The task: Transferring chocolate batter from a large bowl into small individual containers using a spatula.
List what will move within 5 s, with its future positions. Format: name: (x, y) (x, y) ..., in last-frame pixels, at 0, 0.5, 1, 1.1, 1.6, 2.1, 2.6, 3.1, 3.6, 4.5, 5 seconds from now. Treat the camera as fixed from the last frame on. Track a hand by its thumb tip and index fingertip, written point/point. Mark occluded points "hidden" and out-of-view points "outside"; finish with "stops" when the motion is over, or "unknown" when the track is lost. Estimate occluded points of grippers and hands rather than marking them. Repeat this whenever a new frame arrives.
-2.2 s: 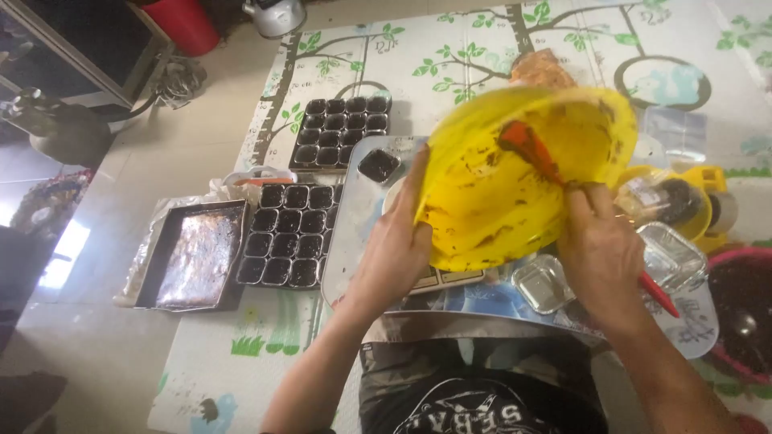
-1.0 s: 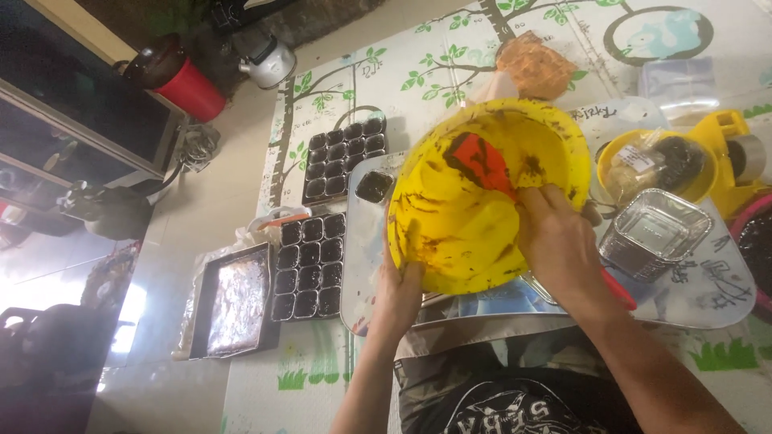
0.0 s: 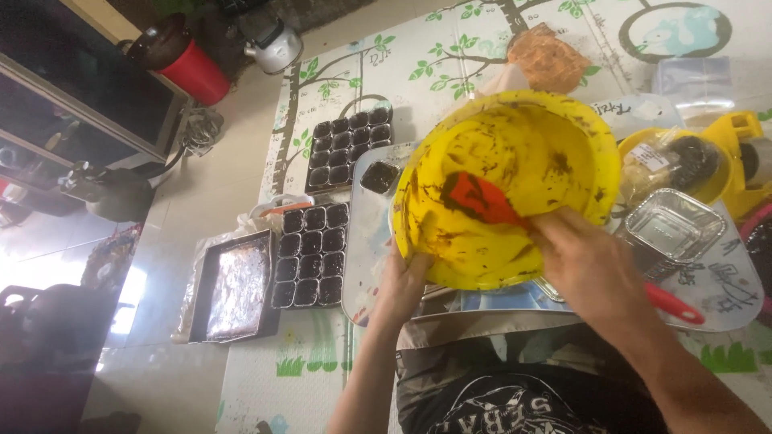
large yellow mixing bowl: (503, 189) (523, 207) (483, 168) (467, 156) (453, 159) (420, 145) (442, 145) (323, 160) (235, 206) (297, 192) (320, 179)
red spatula: (543, 234) (524, 239) (552, 216) (558, 222) (590, 258) (645, 259) (595, 223) (513, 240) (461, 223) (485, 197) (542, 194)
left hand: (424, 259)/(421, 230) (439, 268)/(438, 241) (426, 249)/(422, 228) (414, 246)/(407, 225) (399, 241)/(395, 213) (383, 240)/(378, 218) (379, 251)/(334, 183) (327, 226)/(269, 205) (272, 268)/(246, 256) (303, 271)/(243, 245) (324, 269)/(252, 231)
right hand: (538, 241)/(531, 225) (521, 230)/(509, 228) (566, 238)/(561, 217) (575, 233)/(559, 209) (611, 278)/(577, 249) (668, 281)/(635, 255) (620, 254)/(592, 210) (523, 249)/(514, 226) (466, 230)/(458, 218) (497, 208)/(491, 197) (556, 216)/(550, 184)

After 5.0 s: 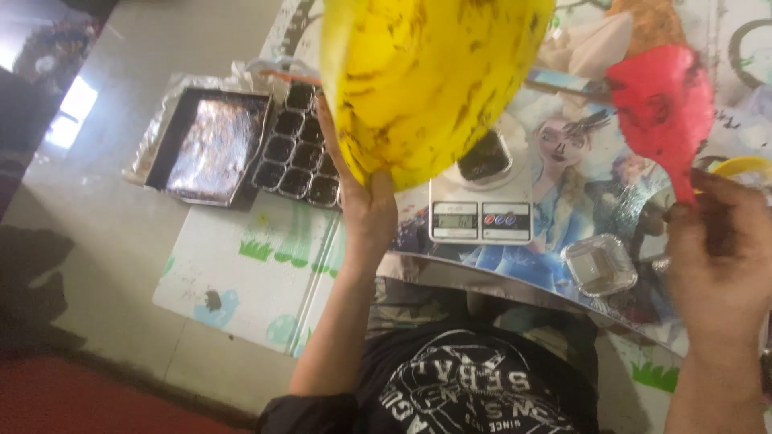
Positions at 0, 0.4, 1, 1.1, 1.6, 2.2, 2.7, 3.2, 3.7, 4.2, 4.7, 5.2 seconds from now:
large yellow mixing bowl: (428, 72) (551, 81) (566, 88) (559, 90) (544, 100) (564, 107) (557, 101) (557, 102) (576, 96) (693, 84) (672, 84) (661, 108)
red spatula: (682, 187) (691, 134) (610, 193) (574, 210) (548, 203) (514, 243) (581, 195) (510, 227) (719, 195) outside (752, 133) (673, 157)
left hand: (383, 187)/(324, 111) (443, 195)/(416, 116) (447, 209)/(420, 131) (449, 199)/(408, 128) (467, 217)/(470, 192) (474, 207)/(484, 199) (503, 212)/(502, 192) (488, 219)/(498, 214) (442, 145)/(439, 103) (547, 46)/outside (525, 50)/outside (510, 80)/outside
right hand: (683, 218)/(700, 179) (698, 146)/(691, 100) (610, 220)/(606, 160) (579, 232)/(564, 200) (544, 218)/(536, 191) (519, 262)/(504, 247) (583, 200)/(572, 178) (509, 236)/(500, 217) (720, 232)/(740, 203) outside (755, 141)/(746, 83) (673, 171)/(653, 127)

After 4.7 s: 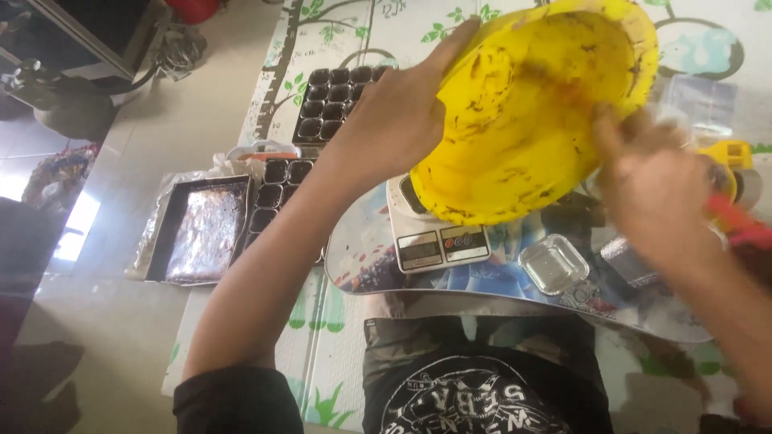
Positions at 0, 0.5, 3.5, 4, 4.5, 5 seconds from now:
large yellow mixing bowl: (531, 111) (531, 129) (560, 127) stops
red spatula: (627, 133) (574, 162) (667, 183) (616, 222) (574, 232) (535, 243)
foil cup of chocolate batter: (411, 194) hidden (372, 192) (365, 190) stops
foil cup of chocolate batter: hidden hidden (394, 142) (395, 141) (408, 177) (487, 247)
left hand: (418, 103)/(465, 19) (415, 126)/(462, 47) (369, 162)/(345, 139) (374, 146)/(369, 146) (376, 179)/(389, 168) (436, 217)/(495, 217)
right hand: (633, 138)/(608, 95) (578, 173)/(552, 140) (695, 246)/(680, 252) (628, 254)/(635, 237) (579, 258)/(585, 241) (541, 267)/(544, 245)

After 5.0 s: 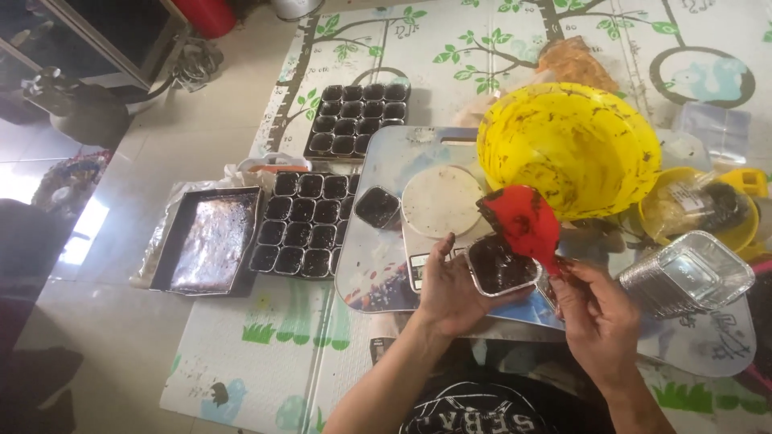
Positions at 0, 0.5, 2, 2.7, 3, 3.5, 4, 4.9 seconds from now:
red spatula: (549, 263) (528, 270) (554, 311) (554, 273) (548, 282) (525, 283) (559, 275) (651, 264)
foil cup of chocolate batter: (501, 265) (485, 244) (431, 235) (444, 241) (450, 240) (449, 244) (459, 251) (423, 234)
left hand: (451, 234)/(508, 235) (437, 236)/(472, 216) (395, 237)/(419, 210) (419, 245)/(431, 216) (436, 251)/(438, 222) (415, 245)/(440, 221) (420, 243)/(455, 228) (382, 229)/(416, 213)
right hand: (555, 287)/(558, 265) (539, 292)/(530, 265) (568, 334)/(559, 308) (572, 292)/(561, 260) (575, 306)/(561, 281) (552, 305)/(526, 282) (586, 299)/(575, 274) (667, 294)/(665, 269)

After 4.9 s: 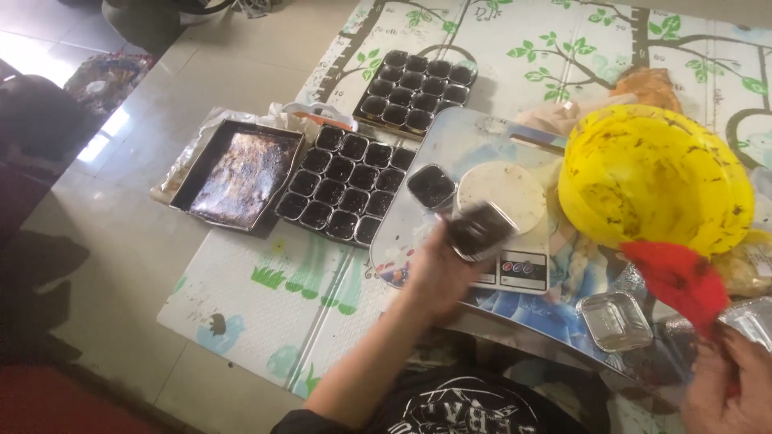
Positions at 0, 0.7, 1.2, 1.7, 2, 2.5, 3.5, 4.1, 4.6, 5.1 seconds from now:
large yellow mixing bowl: (655, 181) (655, 181) (680, 156) (668, 160) outside outside outside stops
red spatula: (702, 319) (696, 290) (691, 263) (654, 240) outside outside outside (682, 193) stops
foil cup of chocolate batter: (431, 186) (431, 186) (435, 184) (456, 172) (434, 167) (437, 170) (418, 168) stops
foil cup of chocolate batter: (479, 231) (443, 142) (429, 136) stops
left hand: (436, 216)/(475, 209) (445, 113)/(425, 106) (420, 214)/(419, 150) (442, 198)/(428, 139) (421, 190)/(406, 138) (433, 208)/(436, 158) outside/(749, 433) outside outside outside

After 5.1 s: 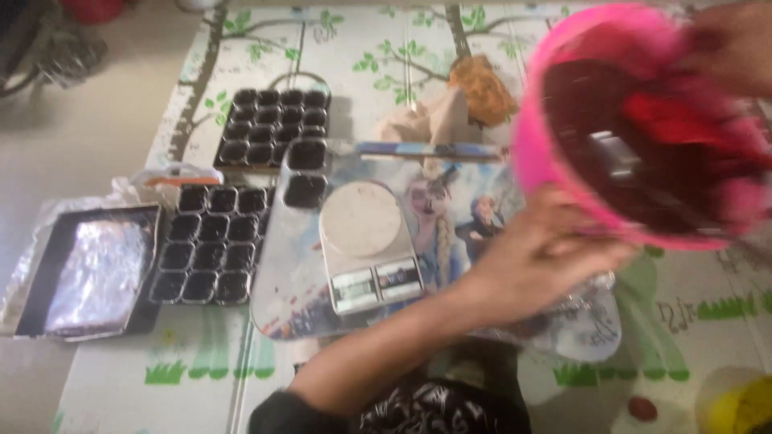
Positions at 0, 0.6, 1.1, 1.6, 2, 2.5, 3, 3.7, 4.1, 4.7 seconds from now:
red spatula: (724, 135) (724, 135) (724, 135) (724, 135) (724, 135) (724, 135) (724, 135) (724, 135) (724, 135) (553, 175)
pink bowl of chocolate batter: (639, 127) (504, 176) stops
metal spoon: (633, 175) (633, 175) (633, 175) (524, 203) (491, 215) (487, 212) (507, 225) (494, 236) (507, 237) hidden
empty foil cup: (490, 307) (490, 307) (490, 307) (490, 307) (493, 293) (493, 291) (475, 277) (472, 207) (461, 213) (311, 247)
left hand: (621, 256)/(630, 219) (476, 246)/(467, 232) (462, 281)/(450, 233) (470, 286)/(460, 269) (465, 282)/(457, 274) (461, 283)/(459, 271) (447, 269)/(451, 253) (450, 208)/(452, 206) (449, 208)/(449, 210) (291, 250)/(305, 231)
right hand: (688, 66)/(693, 55) (527, 135)/(519, 126) (544, 121)/(554, 94) (556, 208)/(547, 206) (539, 218)/(544, 218) (532, 207)/(535, 195) (564, 219)/(549, 199) (527, 233)/(521, 238) (522, 227)/(514, 228) (579, 186)/(581, 178)

